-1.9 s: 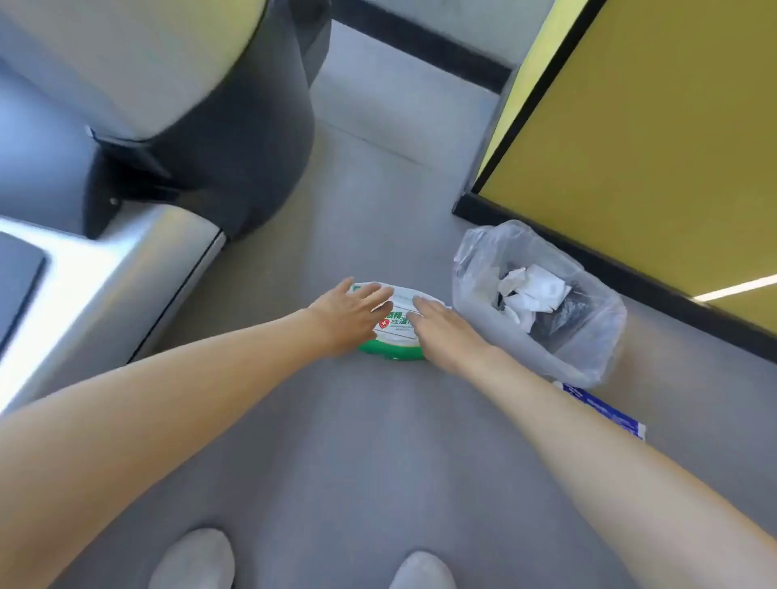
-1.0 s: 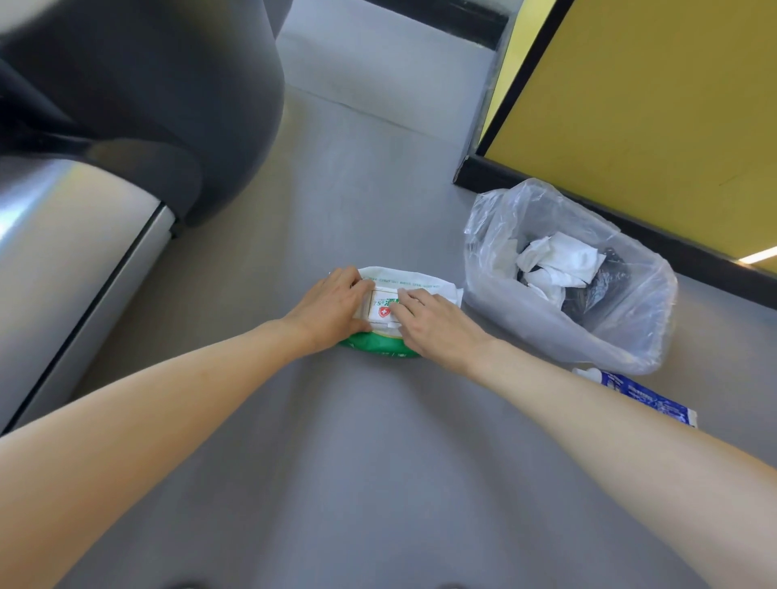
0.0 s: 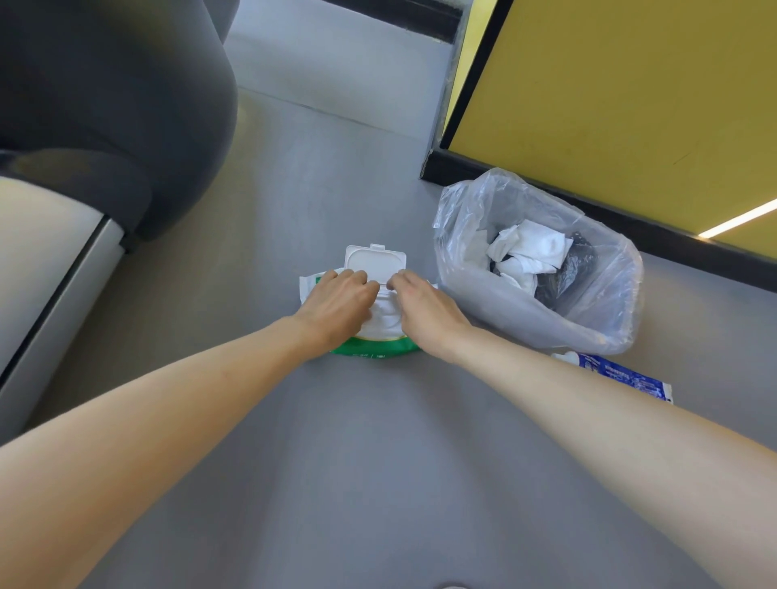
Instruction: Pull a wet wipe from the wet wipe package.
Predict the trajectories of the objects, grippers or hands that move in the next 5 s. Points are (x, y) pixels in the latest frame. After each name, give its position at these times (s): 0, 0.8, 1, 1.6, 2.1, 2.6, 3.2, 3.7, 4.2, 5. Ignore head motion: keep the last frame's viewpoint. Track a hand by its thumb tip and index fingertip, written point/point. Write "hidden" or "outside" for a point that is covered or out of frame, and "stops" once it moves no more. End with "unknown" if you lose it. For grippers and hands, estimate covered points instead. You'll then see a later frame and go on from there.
green and white wet wipe package: (379, 315) (365, 319) (366, 324) (370, 320) (373, 322) (366, 346) (366, 346) (366, 346) (359, 320) (361, 321)
white wet wipe: hidden (364, 299) (346, 288) (305, 308) (317, 320) (337, 283) (354, 269) (396, 325) (471, 313) (442, 324)
white wet wipe: hidden hidden hidden hidden hidden hidden hidden (284, 270) (293, 296) (322, 288)
left hand: (360, 296)/(361, 295) (365, 276)/(357, 277) (350, 238)/(339, 240) (345, 267)/(366, 272) (361, 277)/(376, 279) (296, 243)/(317, 226) (327, 240)/(333, 245) (309, 209)/(299, 229) (289, 234)/(291, 246) (322, 306)/(320, 281)
right hand: (419, 309)/(395, 292) (384, 322)/(390, 291) (395, 325)/(389, 292) (429, 305)/(403, 243) (403, 343)/(396, 339) (367, 286)/(358, 270) (390, 283)/(378, 262) (405, 300)/(415, 305) (382, 337)/(390, 292) (413, 270)/(380, 242)

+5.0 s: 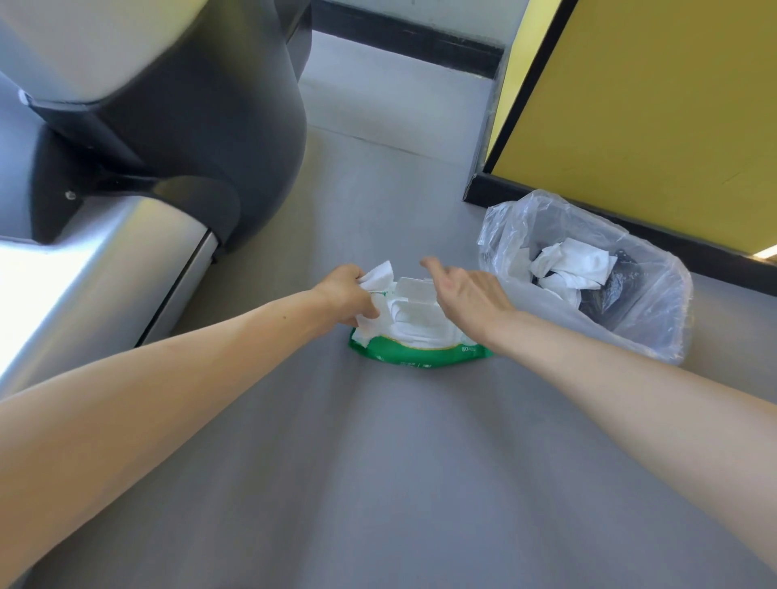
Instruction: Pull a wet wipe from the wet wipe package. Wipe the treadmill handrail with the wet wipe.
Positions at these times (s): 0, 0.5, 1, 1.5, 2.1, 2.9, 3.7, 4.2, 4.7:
white wet wipe: (486, 335) (468, 341) (480, 340) (482, 346) (482, 360) (506, 353) outside hidden hidden
white wet wipe: (375, 298) (425, 323) (429, 321) (433, 326) (426, 324) hidden hidden hidden hidden
left hand: (375, 313)/(373, 292) (383, 331)/(414, 318) (404, 349)/(419, 334) (395, 341)/(431, 319) (394, 343)/(415, 319) (375, 336)/(407, 321) outside unknown
right hand: (460, 283)/(428, 257) (465, 290)/(450, 296) (462, 286)/(461, 292) (466, 291)/(459, 298) (456, 299)/(447, 298) (438, 341)/(421, 329) outside unknown

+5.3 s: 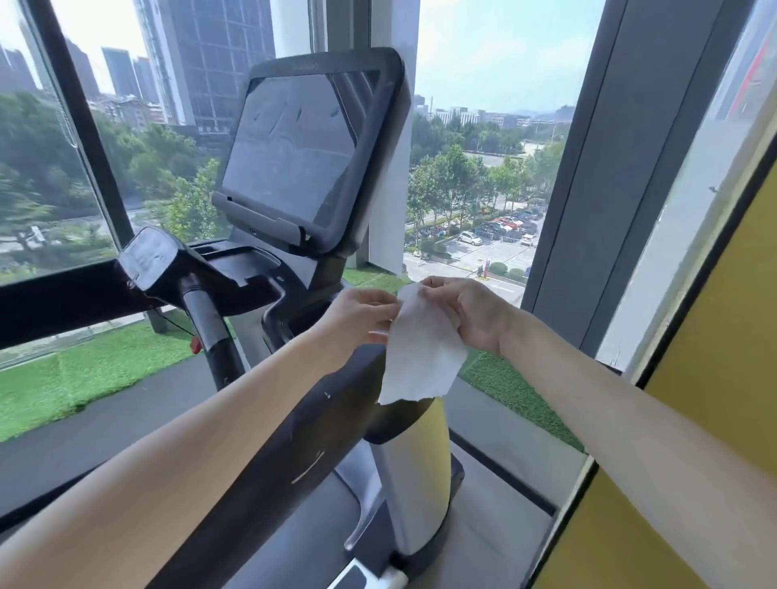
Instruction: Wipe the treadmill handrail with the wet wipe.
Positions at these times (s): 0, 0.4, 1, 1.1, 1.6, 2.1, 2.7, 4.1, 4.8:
white wet wipe: (420, 346) (356, 324) (351, 294) (357, 294) (353, 297) (340, 269) (303, 303) (335, 307) (371, 286)
left hand: (403, 308)/(406, 314) (312, 270)/(319, 279) (280, 278)/(320, 298) (318, 280)/(326, 295) (327, 294)/(310, 278) (313, 260)/(308, 260) (272, 291)/(260, 284) (319, 288)/(318, 290) (365, 272)/(358, 265)
right hand: (416, 292)/(418, 296) (383, 285)/(379, 297) (370, 257)/(355, 258) (374, 261)/(360, 264) (367, 261)/(364, 268) (359, 229)/(365, 242) (325, 279)/(343, 262) (350, 299)/(351, 274) (377, 276)/(378, 276)

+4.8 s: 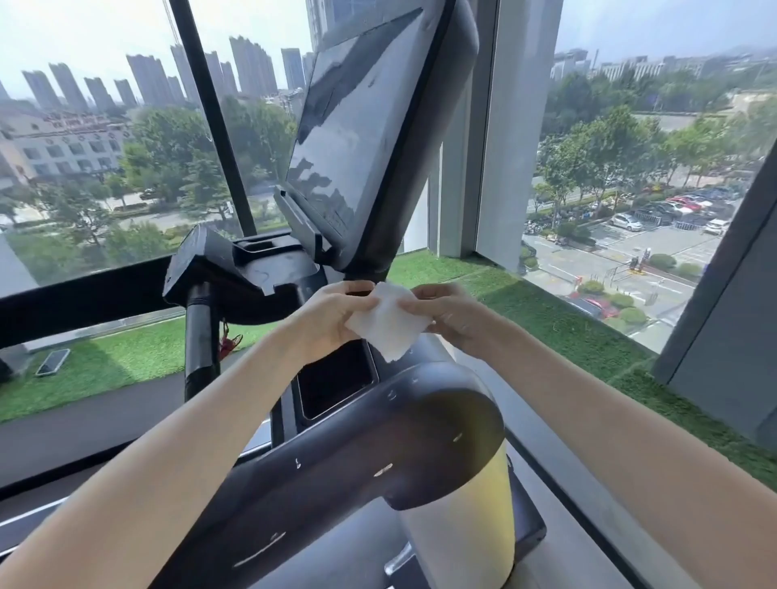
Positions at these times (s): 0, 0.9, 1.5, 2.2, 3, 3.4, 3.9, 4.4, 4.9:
white wet wipe: (388, 321) (395, 333) (385, 325) (404, 356) (407, 316) (430, 343) (432, 339) (427, 319) (438, 318)
left hand: (381, 301)/(381, 289) (373, 335)/(399, 344) (343, 348)/(389, 327) (363, 375)/(409, 353) (381, 323)/(413, 318) (419, 355)/(438, 342) (421, 352)/(436, 335) (427, 337)/(439, 325) (453, 325)/(442, 334)
right hand: (398, 308)/(399, 308) (436, 356)/(431, 348) (430, 358)/(434, 339) (430, 358)/(436, 336) (430, 358)/(431, 341) (429, 358)/(429, 340) (435, 363)/(436, 341) (450, 380)/(444, 362) (451, 379)/(446, 362)

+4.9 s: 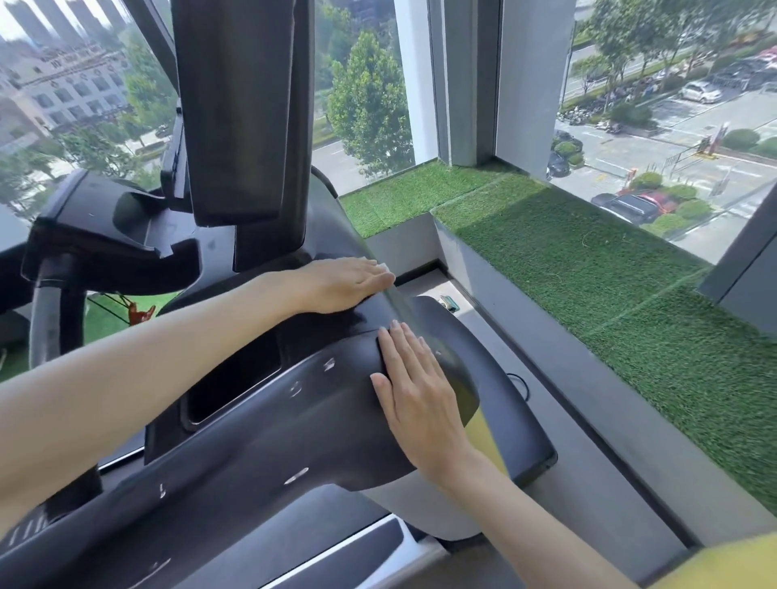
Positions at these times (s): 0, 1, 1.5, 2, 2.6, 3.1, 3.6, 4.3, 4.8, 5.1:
white wet wipe: (381, 268) (417, 316) (379, 253) (346, 253) (360, 313) (349, 324) (321, 334) (194, 310) (168, 357) (165, 350)
left hand: (396, 278)/(393, 287) (427, 303)/(412, 321) (387, 260)/(371, 277) (357, 275)/(361, 254) (345, 318)/(375, 313) (334, 323)/(370, 326) (315, 344)/(346, 328) (204, 338)/(216, 306) (170, 384)/(197, 349) (163, 381)/(191, 344)
right hand: (380, 360)/(385, 331) (379, 361)/(385, 329) (376, 363)/(384, 330) (380, 362)/(386, 331) (381, 361)/(391, 332) (383, 355)/(397, 332) (343, 358)/(344, 321) (297, 366)/(286, 339) (242, 444)/(221, 424) (245, 446)/(225, 423)

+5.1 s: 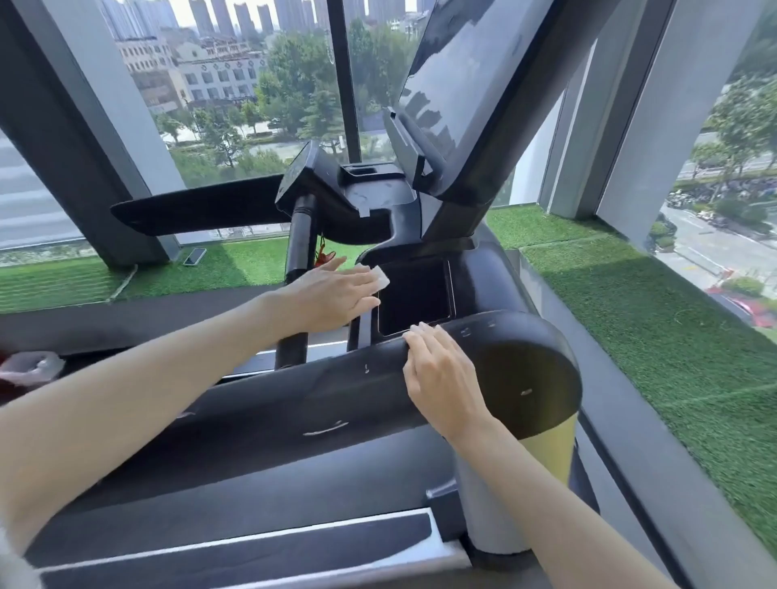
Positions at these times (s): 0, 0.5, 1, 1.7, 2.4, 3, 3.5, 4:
white wet wipe: (378, 278) (374, 269) (369, 330) (379, 280) (424, 296) (464, 310) (373, 338) (378, 258)
left hand: (377, 297)/(388, 281) (375, 295)/(384, 275) (331, 336)/(379, 340) (335, 285)/(394, 279) (366, 323)/(386, 335) (459, 315)/(467, 293) (356, 329)/(380, 334) (338, 288)/(379, 259)
right hand: (418, 363)/(410, 341) (418, 363)/(408, 341) (419, 362)/(410, 340) (417, 364)/(408, 342) (462, 370)/(446, 343) (489, 363)/(474, 337) (438, 361)/(425, 336) (448, 339)/(439, 318)

